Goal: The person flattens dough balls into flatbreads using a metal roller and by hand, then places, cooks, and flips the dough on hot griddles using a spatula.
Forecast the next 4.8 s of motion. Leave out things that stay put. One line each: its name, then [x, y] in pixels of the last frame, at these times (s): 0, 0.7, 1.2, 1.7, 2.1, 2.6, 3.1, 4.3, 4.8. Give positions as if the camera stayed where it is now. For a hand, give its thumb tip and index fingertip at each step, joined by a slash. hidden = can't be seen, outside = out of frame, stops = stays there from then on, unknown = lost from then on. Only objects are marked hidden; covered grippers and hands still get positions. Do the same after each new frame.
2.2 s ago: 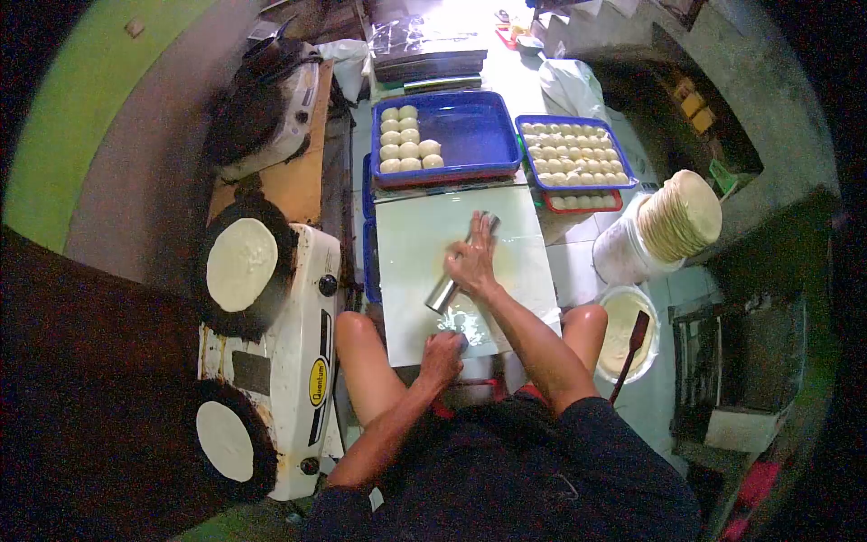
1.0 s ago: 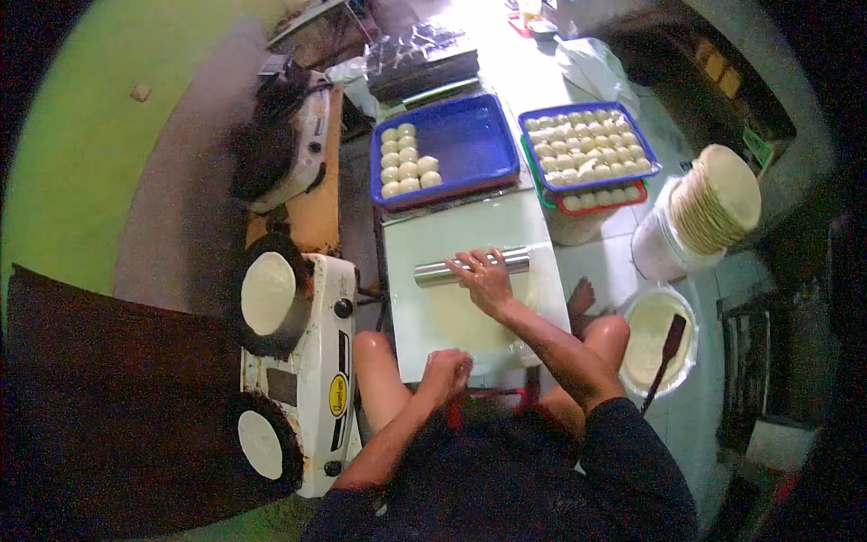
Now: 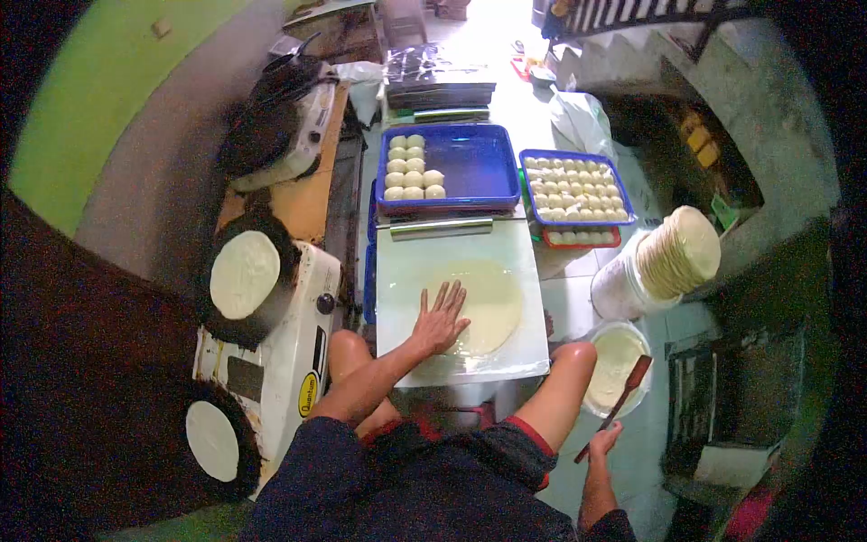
long dark red spatula: [616, 405] [343, 311] [248, 309] [260, 318] [294, 325] [281, 296] [645, 402] [623, 389] [607, 375]
clear plastic sheet: [465, 309] [465, 309] [465, 309] [465, 309] [465, 309] [465, 309] [474, 309] [465, 304] [460, 192]
pale round flatbread: [245, 274] [245, 274] [226, 280] [202, 301] [237, 284] [239, 280] [658, 377] [615, 370] [615, 370]
left hand: [466, 319]/[461, 289] [401, 371]/[394, 344] [350, 414]/[349, 396] [255, 339]/[250, 325] [252, 268]/[239, 277] [211, 292]/[211, 288] [498, 345]/[494, 335] [460, 350]/[461, 340] [458, 144]/[454, 128]
right hand: [602, 428]/[618, 419] [409, 353]/[390, 333] [262, 314]/[256, 302] [302, 325]/[290, 317] [337, 343]/[324, 329] [306, 307]/[295, 293] [634, 419]/[640, 409] [608, 418]/[615, 420] [493, 264]/[492, 263]

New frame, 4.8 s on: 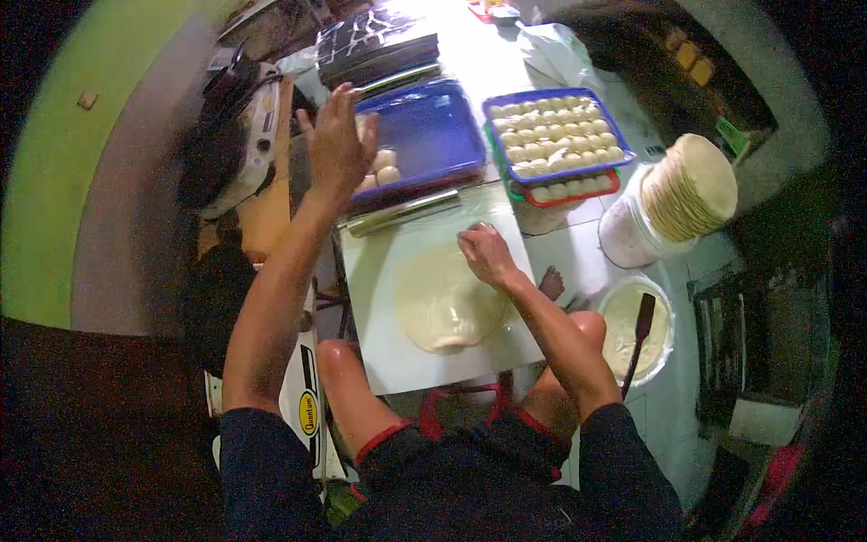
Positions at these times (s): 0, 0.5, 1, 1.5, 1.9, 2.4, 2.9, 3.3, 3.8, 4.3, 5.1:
clear plastic sheet: [413, 169] [397, 165] [397, 165] [397, 165] [397, 165] [397, 165] [397, 165] [393, 172] [396, 231] [435, 290] [403, 226]
thin round dough sheet: [448, 298] [450, 302] [447, 317] [287, 352] [180, 306] [234, 305] [221, 310] stops
piece of pale dough: [385, 160] [385, 160] [385, 160] [385, 160] [385, 160] [385, 160] [385, 160] [385, 160] [385, 160] [378, 160] [421, 307]
left hand: [375, 126]/[365, 107] [416, 267]/[414, 258] [420, 299]/[431, 309] [242, 349]/[258, 350] [171, 336]/[179, 334] [215, 312]/[202, 302] [183, 341]/[169, 329] [304, 225]/[296, 228] [321, 306]/[339, 321] [373, 267]/[356, 261] [360, 246]/[350, 242]
right hand: [465, 246]/[465, 244] [447, 261]/[437, 244] [459, 297]/[436, 278] [244, 339]/[225, 317] [190, 307]/[181, 300] [214, 310]/[204, 290] [224, 361]/[230, 340] [340, 299]/[351, 291] [454, 149]/[455, 155] [364, 168]/[377, 155] [382, 314]/[390, 264]

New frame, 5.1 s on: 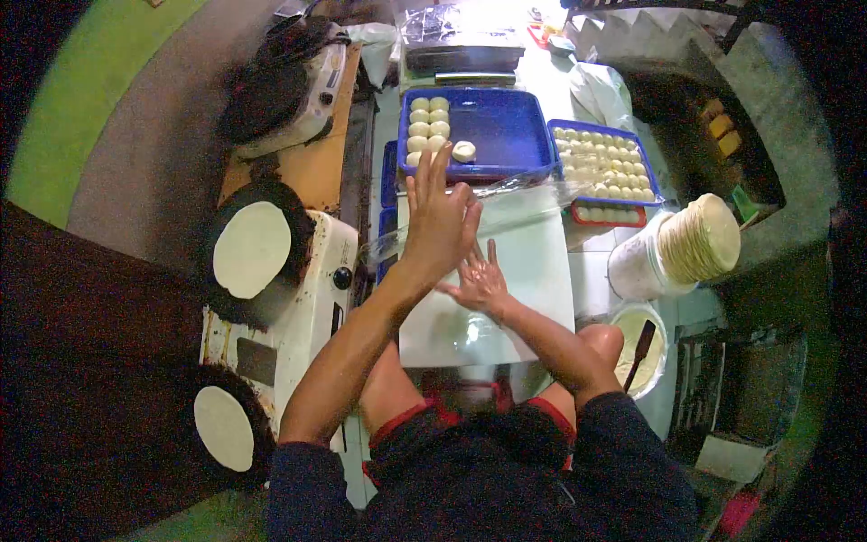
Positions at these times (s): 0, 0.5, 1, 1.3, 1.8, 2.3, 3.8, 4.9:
metal rolling pin: [465, 195] [465, 195] [477, 290] [476, 288] [490, 270] [488, 269] [493, 258] [468, 198]
clear plastic sheet: [481, 206] [488, 277] [487, 280] [485, 280] [488, 278] [489, 274] [490, 281] [482, 275]
left hand: [474, 206]/[465, 200] [474, 345]/[474, 338] [470, 359]/[476, 353] [469, 359]/[476, 354] [469, 360]/[475, 355] [472, 361]/[473, 352] [466, 363]/[475, 355] [486, 310]/[470, 276]
right hand: [439, 284]/[455, 239] [547, 210]/[543, 188] [464, 299]/[458, 270] [461, 297]/[458, 269] [468, 283]/[466, 257] [472, 259]/[475, 253] [495, 281]/[484, 250] [621, 400]/[635, 393]

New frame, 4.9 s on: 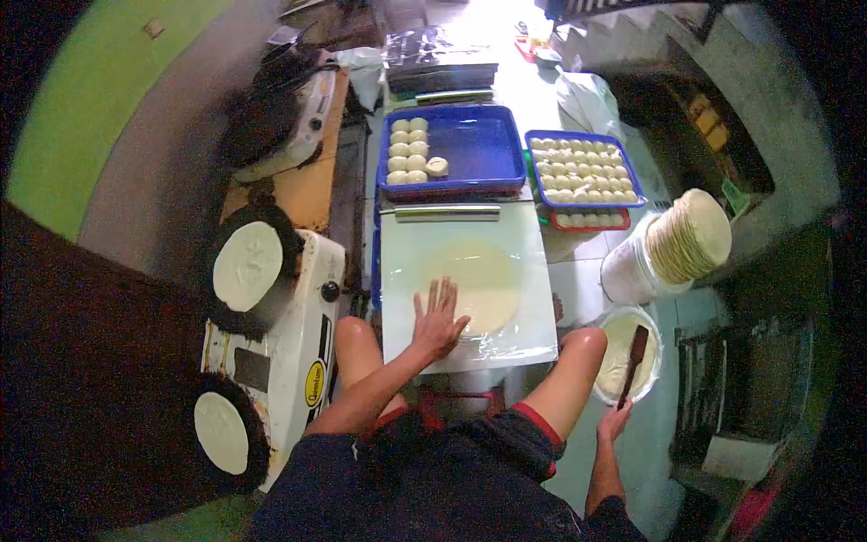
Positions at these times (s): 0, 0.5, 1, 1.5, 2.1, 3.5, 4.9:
long dark red spatula: [629, 379] [263, 438] [225, 445] [245, 435] [248, 411] [627, 390] [620, 394]
pale round flatbread: [221, 432] [221, 432] [203, 449] [190, 452] [196, 440] [640, 362] [631, 357]
left hand: [464, 318]/[447, 286] [353, 406]/[336, 383] [352, 422]/[346, 409] [228, 445]/[226, 440] [234, 441]/[210, 408] [508, 351]/[507, 343] [482, 358]/[482, 349]
right hand: [614, 406]/[629, 398] [318, 424]/[298, 414] [237, 441]/[226, 438] [275, 421]/[263, 417] [274, 402]/[262, 401] [618, 408]/[625, 400] [610, 411]/[621, 410]

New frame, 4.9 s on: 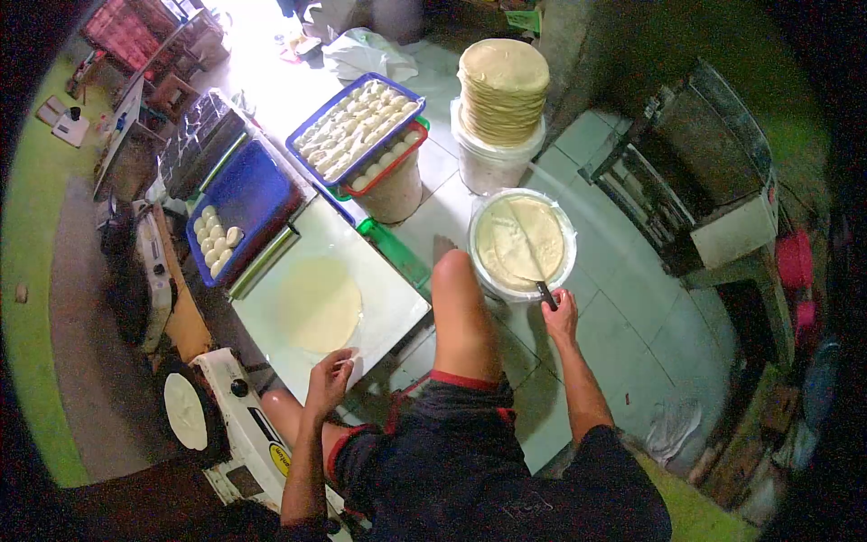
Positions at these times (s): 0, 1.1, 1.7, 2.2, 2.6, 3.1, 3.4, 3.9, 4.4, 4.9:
long dark red spatula: [540, 282] [503, 266] stops
clear plastic sheet: [332, 309] [322, 298] [241, 229] [241, 229] [241, 229] [241, 229] [241, 229] [241, 229] [241, 229] [247, 237]
pale round flatbread: [523, 241] [501, 245] stops
piece of pale dough: [318, 305] [318, 305] [323, 307] [322, 309] [322, 338] [239, 522] outside [275, 537] outside [267, 541]
left hand: [351, 362]/[351, 352] [268, 302]/[260, 293] [275, 300]/[267, 289] [292, 302]/[291, 299] [296, 338]/[307, 341] [224, 541]/[229, 534] outside outside outside [210, 341]/[200, 349]
right hand: [544, 303]/[555, 294] [457, 257]/[456, 249] [291, 269]/[289, 267] [300, 276]/[304, 274] [304, 328]/[285, 322] [213, 517]/[203, 523] [239, 539]/outside outside/[255, 539] outside [271, 367]/[279, 359]

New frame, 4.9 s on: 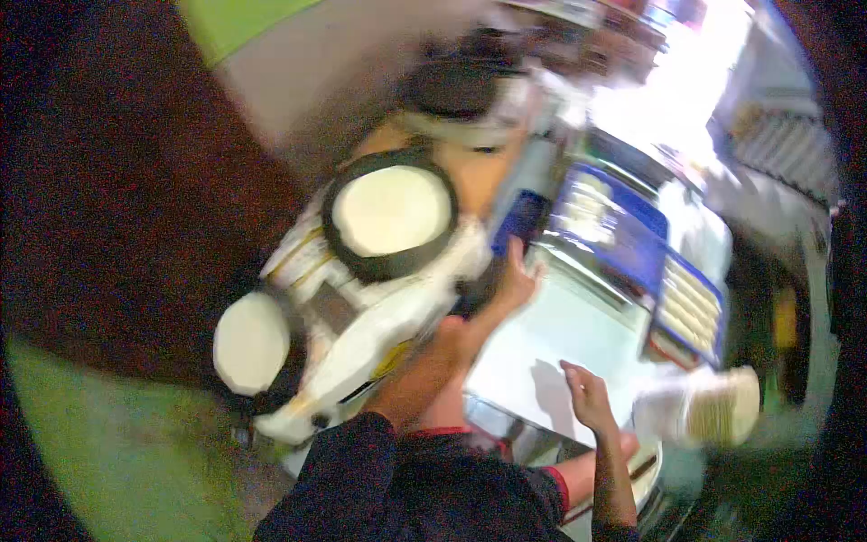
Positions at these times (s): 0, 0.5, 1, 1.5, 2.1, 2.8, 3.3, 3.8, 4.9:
metal rolling pin: [596, 278] [596, 278] [596, 278] [596, 278] [591, 280] [586, 283] [566, 333] [571, 344] [574, 341]
clear plastic sheet: [603, 251] [577, 293] [555, 346] [563, 344] [602, 291] [554, 350] stops
piece of pale dough: [603, 235] [603, 235] [596, 230] [576, 334] [570, 352] stops
left hand: [537, 264]/[508, 240] [519, 271]/[513, 291] [548, 332]/[539, 305] [596, 247]/[590, 238] [629, 291]/[622, 280] [519, 405]/[526, 402] [520, 406]/[525, 406] [519, 406]/[526, 406] [512, 411]/[526, 403]
right hand: [567, 371]/[562, 366] [656, 330]/[651, 326] [587, 232]/[597, 234] [569, 348]/[574, 326] [539, 332]/[568, 303] [577, 291]/[581, 266] [549, 342]/[557, 317] [562, 338]/[569, 317] [560, 337]/[576, 307]

